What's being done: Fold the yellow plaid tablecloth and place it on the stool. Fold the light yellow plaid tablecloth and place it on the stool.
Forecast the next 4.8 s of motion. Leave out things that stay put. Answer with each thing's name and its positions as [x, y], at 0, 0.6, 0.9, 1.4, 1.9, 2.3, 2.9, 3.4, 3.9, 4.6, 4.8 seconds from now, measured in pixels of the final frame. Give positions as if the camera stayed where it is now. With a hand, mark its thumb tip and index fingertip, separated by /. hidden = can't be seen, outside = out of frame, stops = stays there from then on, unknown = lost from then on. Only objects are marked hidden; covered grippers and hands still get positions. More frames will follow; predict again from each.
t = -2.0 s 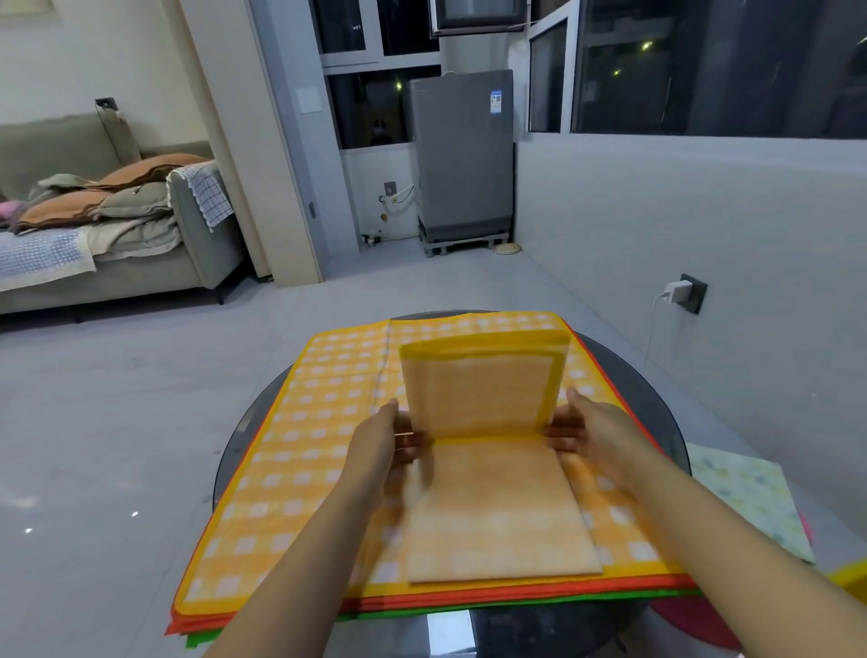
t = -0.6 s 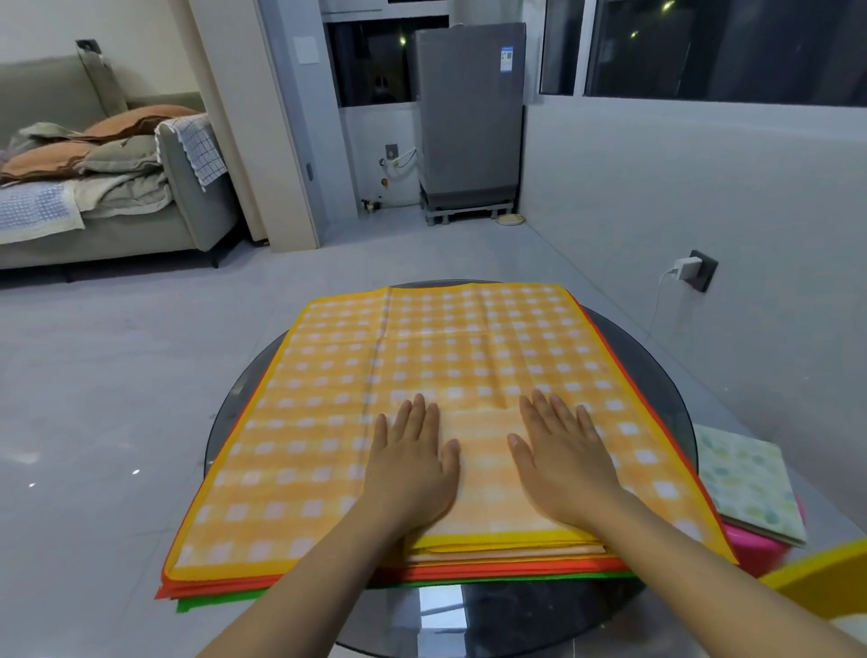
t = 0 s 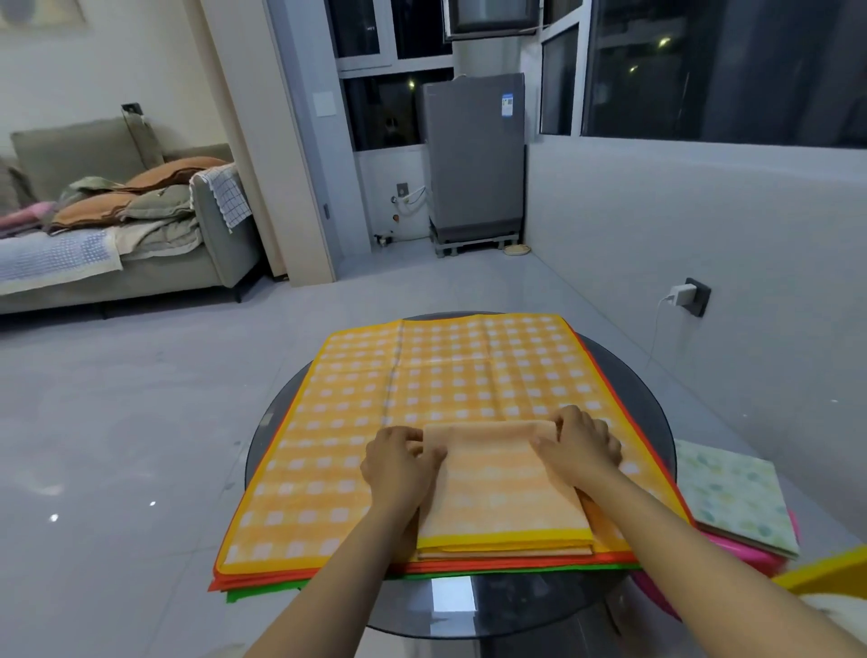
pale yellow plaid tablecloth: [499, 486] [624, 395] [741, 344] [767, 400] [721, 469] [719, 483] [720, 485] [736, 478] [737, 487] stops
left hand: [443, 440]/[427, 440] [554, 323]/[548, 332] [681, 284]/[674, 305] [704, 400]/[689, 384] [675, 477]/[660, 454] [678, 494]/[661, 472] [672, 492]/[662, 473] [700, 478]/[688, 465] [703, 379]/[697, 359] [510, 530]/[509, 520] [502, 555]/[510, 524]
right hand: [535, 430]/[550, 417] [691, 332]/[698, 333] [834, 309]/[832, 319] [838, 414]/[840, 401] [773, 504]/[779, 486] [765, 528]/[773, 504] [766, 528]/[775, 508] [792, 507]/[786, 491] [769, 369]/[744, 357] [520, 478]/[504, 468] [501, 526]/[494, 509]

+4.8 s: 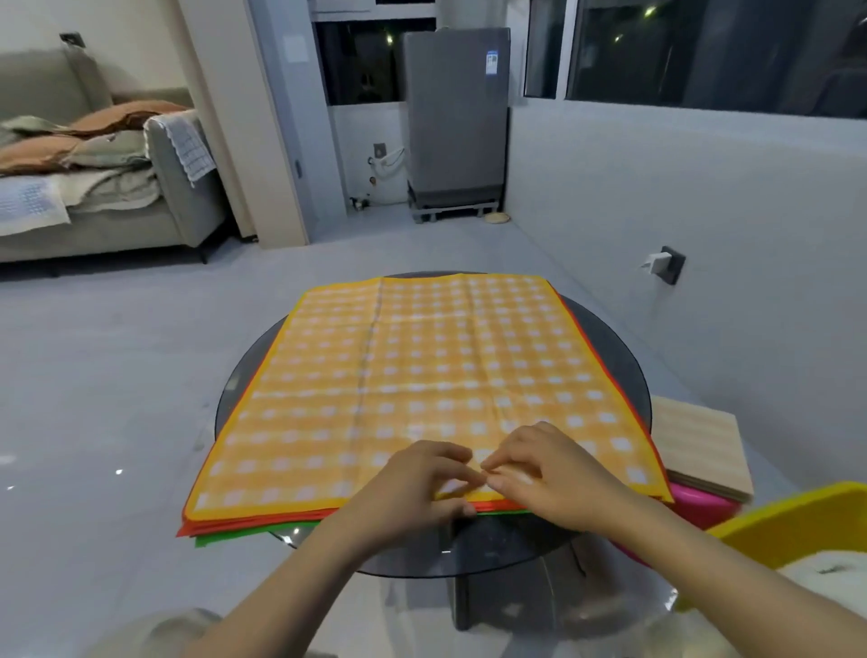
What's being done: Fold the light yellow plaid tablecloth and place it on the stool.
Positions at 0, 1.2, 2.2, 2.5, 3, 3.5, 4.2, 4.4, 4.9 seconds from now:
yellow plaid tablecloth: [423, 369] [438, 378] [441, 378] [436, 375] [430, 377] [435, 371] [431, 366] [432, 365] [438, 380]
left hand: [482, 502]/[490, 473] [434, 413]/[424, 431] [403, 345]/[406, 339] [445, 379]/[442, 372] [452, 405]/[446, 366] [453, 403]/[445, 367] [335, 407]/[332, 374] [345, 390]/[343, 369] [394, 299]/[394, 298]
right hand: [482, 474]/[474, 460] [525, 388]/[528, 393] [487, 332]/[484, 332] [459, 357]/[451, 340] [532, 382]/[529, 353] [488, 378]/[484, 348] [462, 393]/[457, 362] [464, 377]/[457, 351] [453, 303]/[448, 292]

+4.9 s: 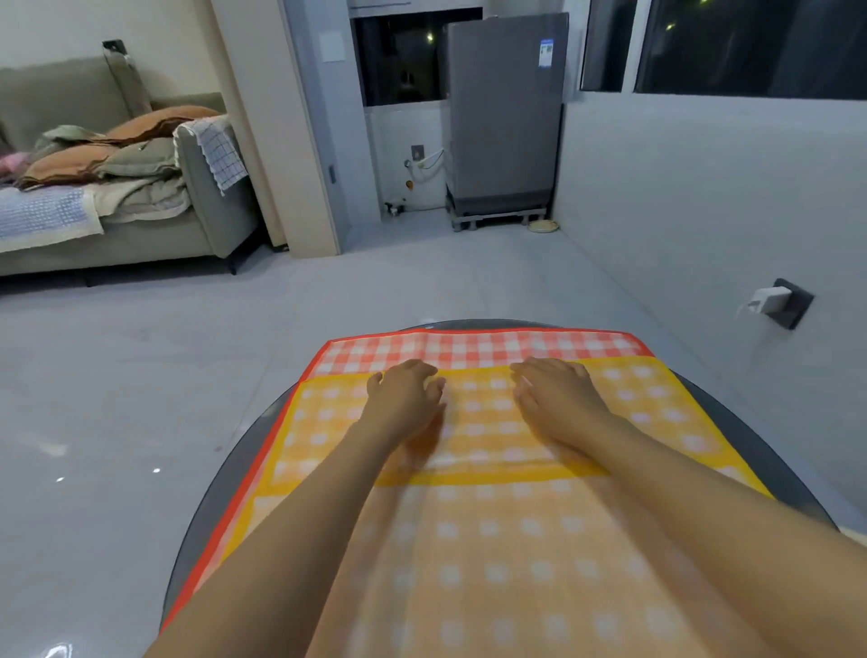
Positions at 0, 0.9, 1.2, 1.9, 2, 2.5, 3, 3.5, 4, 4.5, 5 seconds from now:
yellow plaid tablecloth: [494, 495] [527, 563] outside [516, 650] [513, 644] [519, 601] [522, 603] [511, 598] [501, 607] [522, 605] [520, 607]
left hand: [436, 375]/[435, 367] [422, 387]/[415, 396] [417, 628]/[407, 655] outside [463, 630]/[448, 633] [519, 553]/[510, 486] [522, 554]/[512, 486] [522, 555]/[512, 488] [523, 555]/[514, 488] [461, 552]/[461, 488] [329, 542]/[317, 490]
right hand: [518, 383]/[509, 362] [581, 360]/[594, 372] [626, 592]/[662, 624] outside outside [530, 535]/[520, 478] [538, 542]/[532, 476] [611, 536]/[613, 469] [643, 526]/[648, 463] [531, 548]/[515, 486] [515, 547]/[497, 492]

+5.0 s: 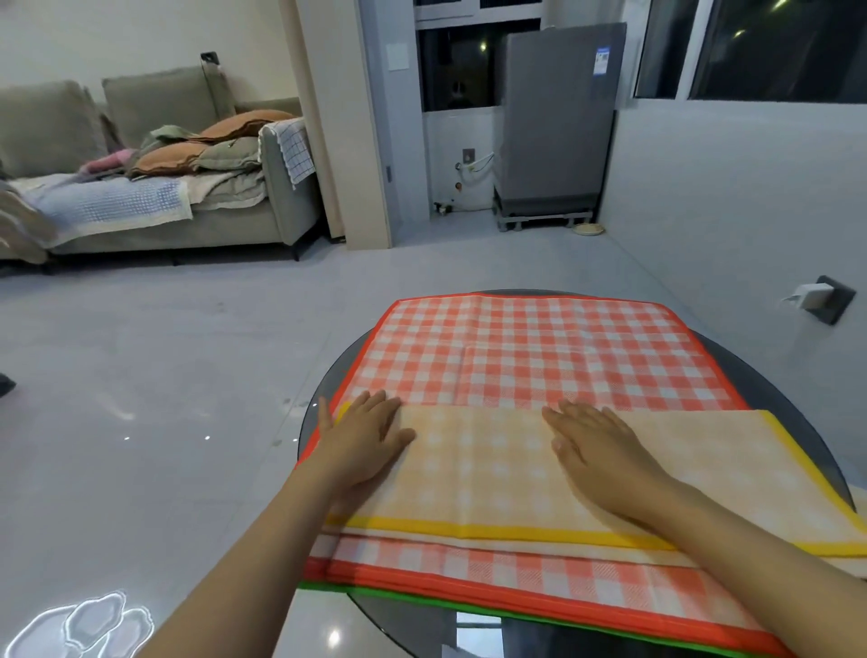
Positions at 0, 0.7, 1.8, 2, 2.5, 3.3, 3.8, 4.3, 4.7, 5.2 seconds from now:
yellow plaid tablecloth: [555, 478] [554, 479] [594, 479] [634, 487] [655, 481] [622, 487] [561, 456] [556, 457] stops
left hand: [411, 422]/[399, 393] [421, 425]/[398, 395] [426, 332]/[422, 354] [506, 341]/[506, 354] [608, 421]/[585, 418] [558, 415]/[551, 409] [502, 456]/[475, 460] [542, 485]/[532, 431] [537, 482]/[499, 425] [514, 423]/[504, 432]
right hand: [554, 430]/[541, 398] [448, 505]/[452, 421] [508, 456]/[506, 422] [574, 424]/[560, 423] [621, 452]/[614, 452] [614, 501]/[611, 424] [592, 433]/[571, 405] [563, 484]/[557, 431] [593, 473]/[618, 420] [595, 448]/[591, 399]

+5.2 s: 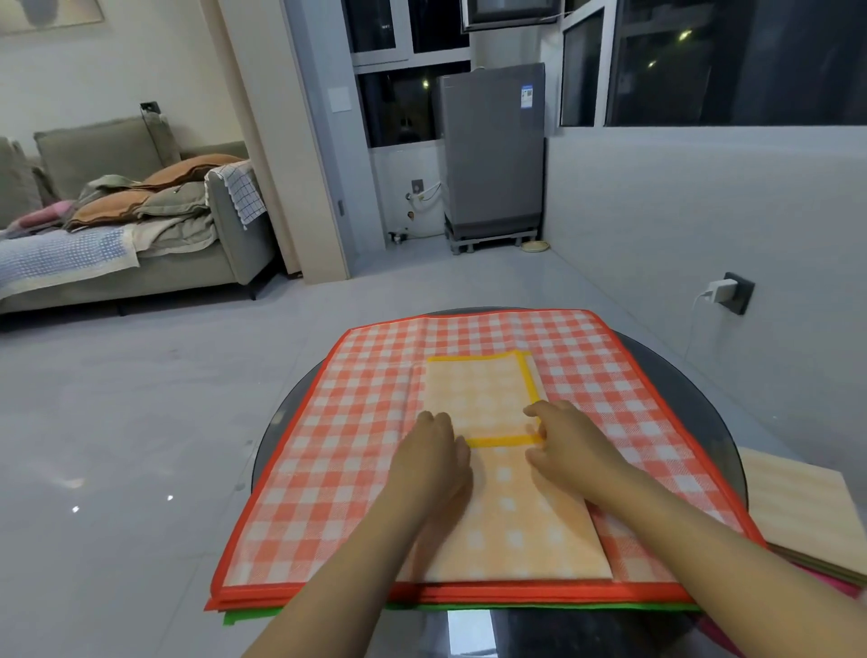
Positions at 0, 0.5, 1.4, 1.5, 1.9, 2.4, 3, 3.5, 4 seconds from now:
yellow plaid tablecloth: [493, 456] [497, 455] [495, 440] [494, 443] [504, 497] [505, 500] [498, 499] [510, 496] [692, 410]
left hand: [456, 431]/[448, 441] [434, 410]/[411, 408] [403, 390]/[425, 415] [402, 394]/[423, 419] [417, 409]/[437, 430] [493, 445]/[489, 407] [455, 453]/[422, 418] [449, 423]/[438, 427] [585, 331]/[584, 336]
right hand: [527, 444]/[522, 401] [535, 410]/[547, 411] [566, 382]/[549, 410] [566, 384]/[551, 415] [555, 398]/[542, 423] [508, 437]/[497, 406] [523, 444]/[553, 407] [549, 424]/[572, 416] [769, 338]/[772, 349]

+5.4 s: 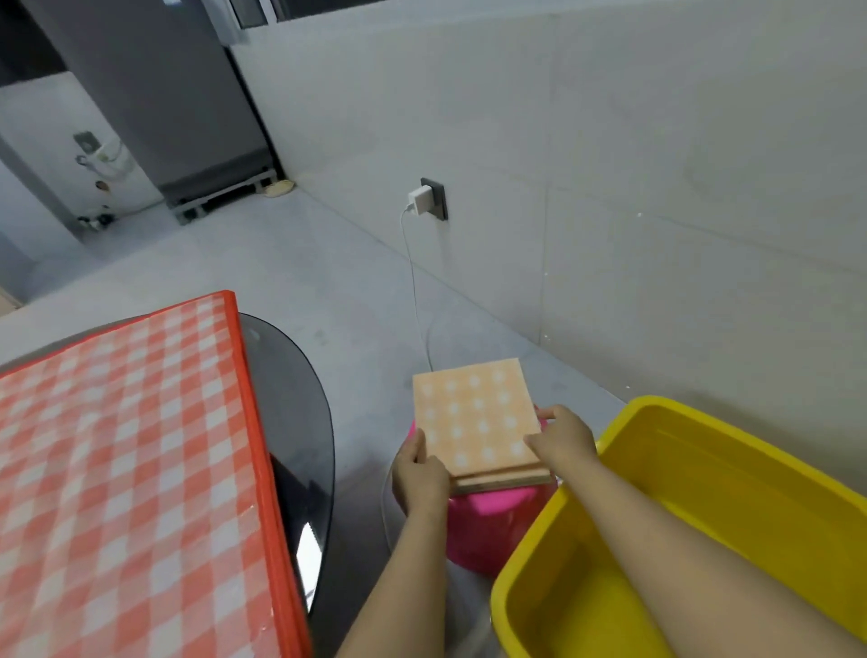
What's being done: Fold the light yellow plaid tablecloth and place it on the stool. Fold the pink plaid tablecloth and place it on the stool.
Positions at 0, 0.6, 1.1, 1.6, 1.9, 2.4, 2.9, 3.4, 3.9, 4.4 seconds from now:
yellow plaid tablecloth: [477, 417] [479, 426] [479, 427] [470, 448] stops
pink plaid tablecloth: [115, 482] [115, 482] [115, 482] [115, 482] [115, 482] [115, 482] [115, 482] [130, 510] [122, 474] [139, 533]
left hand: [429, 469]/[418, 434] [435, 472]/[425, 446] [436, 465]/[427, 446] [370, 389]/[347, 343] outside outside outside outside outside unknown
right hand: [531, 436]/[538, 416] [540, 458]/[545, 449] [539, 453]/[558, 440] [465, 364]/[463, 357] [199, 448]/[194, 447] outside outside outside outside unknown

